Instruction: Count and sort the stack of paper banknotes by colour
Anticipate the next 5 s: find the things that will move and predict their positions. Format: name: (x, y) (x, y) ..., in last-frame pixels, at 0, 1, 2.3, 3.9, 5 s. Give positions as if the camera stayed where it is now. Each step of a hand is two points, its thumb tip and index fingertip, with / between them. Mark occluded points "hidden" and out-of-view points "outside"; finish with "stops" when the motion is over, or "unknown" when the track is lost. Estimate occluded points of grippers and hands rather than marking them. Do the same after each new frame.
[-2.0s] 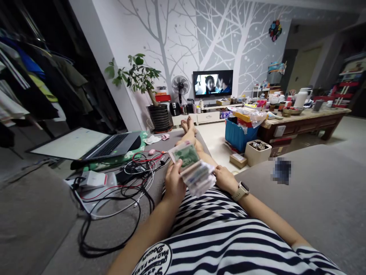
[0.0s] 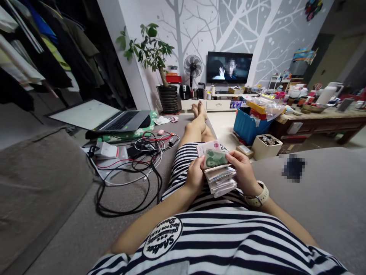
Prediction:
stack of paper banknotes: (217, 169) (217, 170) (229, 170) (221, 170) (223, 170)
left hand: (204, 155)/(207, 160) (204, 156)/(206, 160) (218, 158)/(219, 159) (211, 159)/(213, 163) (217, 159)/(218, 158)
right hand: (226, 155)/(227, 161) (227, 153)/(227, 160) (240, 152)/(239, 159) (231, 159)/(229, 160) (233, 155)/(234, 160)

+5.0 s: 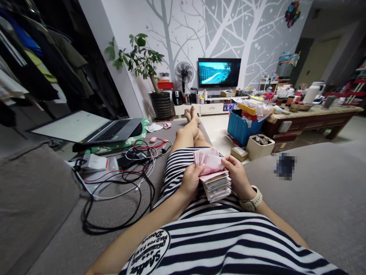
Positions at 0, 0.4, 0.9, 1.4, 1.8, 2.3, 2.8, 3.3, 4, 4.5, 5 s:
left hand: (207, 164)/(208, 163) (200, 163)/(201, 166) (202, 163)/(204, 165) (206, 166)/(207, 162) (201, 162)/(204, 163) (200, 162)/(202, 165) (206, 165)/(206, 162) (201, 163)/(203, 164) (203, 162)/(204, 163) (207, 164)/(207, 162) (200, 162)/(202, 165)

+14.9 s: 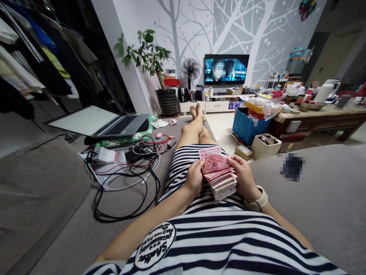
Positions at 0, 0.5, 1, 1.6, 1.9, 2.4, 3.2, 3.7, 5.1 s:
stack of paper banknotes: (218, 173) (218, 173) (218, 174) (220, 175) (220, 175) (220, 175) (212, 174) (219, 173) (224, 164)
left hand: (207, 159)/(208, 162) (207, 158)/(208, 161) (209, 159)/(211, 159) (209, 159)/(213, 161) (208, 159)/(210, 162) (206, 158)/(209, 161) (206, 161)/(207, 160) (208, 159)/(212, 162) (222, 170)/(222, 163)
right hand: (227, 158)/(230, 164) (228, 157)/(228, 163) (225, 160)/(227, 161) (225, 160)/(227, 165) (225, 160)/(227, 164) (226, 159)/(227, 163) (216, 174)/(216, 154) (214, 179)/(213, 166) (224, 168)/(223, 165)

